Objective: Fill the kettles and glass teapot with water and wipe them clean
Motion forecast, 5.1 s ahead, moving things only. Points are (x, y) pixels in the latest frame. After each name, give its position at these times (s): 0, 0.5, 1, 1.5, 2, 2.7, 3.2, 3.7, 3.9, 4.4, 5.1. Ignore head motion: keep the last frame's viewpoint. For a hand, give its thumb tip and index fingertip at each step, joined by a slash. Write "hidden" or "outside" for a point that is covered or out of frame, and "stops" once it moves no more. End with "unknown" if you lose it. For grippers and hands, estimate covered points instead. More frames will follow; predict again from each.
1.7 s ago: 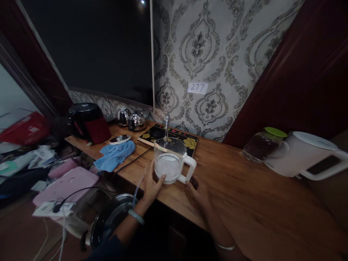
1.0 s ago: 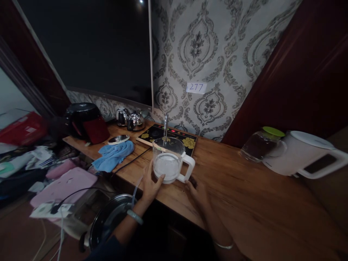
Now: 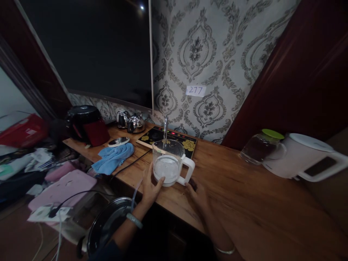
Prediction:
right hand: (186, 182)/(184, 179) (186, 182)/(183, 178) (185, 181)/(183, 177) (185, 182)/(183, 177) (185, 182)/(184, 178) (186, 182)/(184, 178) (186, 182)/(185, 178) (186, 182)/(185, 178) (185, 182)/(184, 178) (194, 179)/(191, 183) (200, 177)/(198, 187)

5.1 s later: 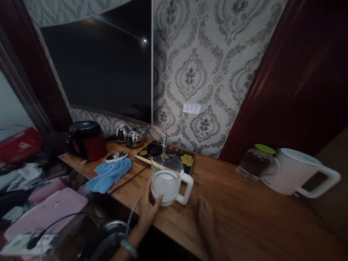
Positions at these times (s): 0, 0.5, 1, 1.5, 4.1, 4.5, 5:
right hand: (199, 195)/(198, 207) (198, 201)/(196, 205) (198, 195)/(196, 205) (197, 197)/(194, 200) (201, 194)/(199, 188) (204, 194)/(203, 205) (200, 196)/(200, 197)

